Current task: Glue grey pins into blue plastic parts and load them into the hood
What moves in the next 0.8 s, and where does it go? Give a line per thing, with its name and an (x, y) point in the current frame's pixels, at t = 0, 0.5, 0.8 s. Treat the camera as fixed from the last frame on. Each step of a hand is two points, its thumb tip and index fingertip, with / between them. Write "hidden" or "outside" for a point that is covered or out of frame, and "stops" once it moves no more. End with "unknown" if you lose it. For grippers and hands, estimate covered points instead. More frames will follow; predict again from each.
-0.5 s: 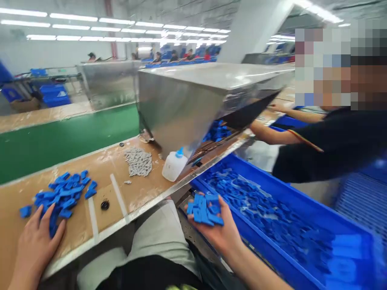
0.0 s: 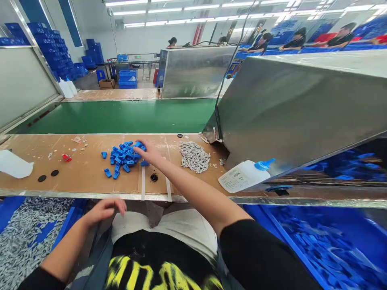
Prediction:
left hand: (110, 215)/(121, 217) (93, 211)/(96, 213) (97, 207)/(100, 208)
right hand: (134, 147)/(135, 144) (76, 273)/(77, 281) (96, 251)/(100, 254)

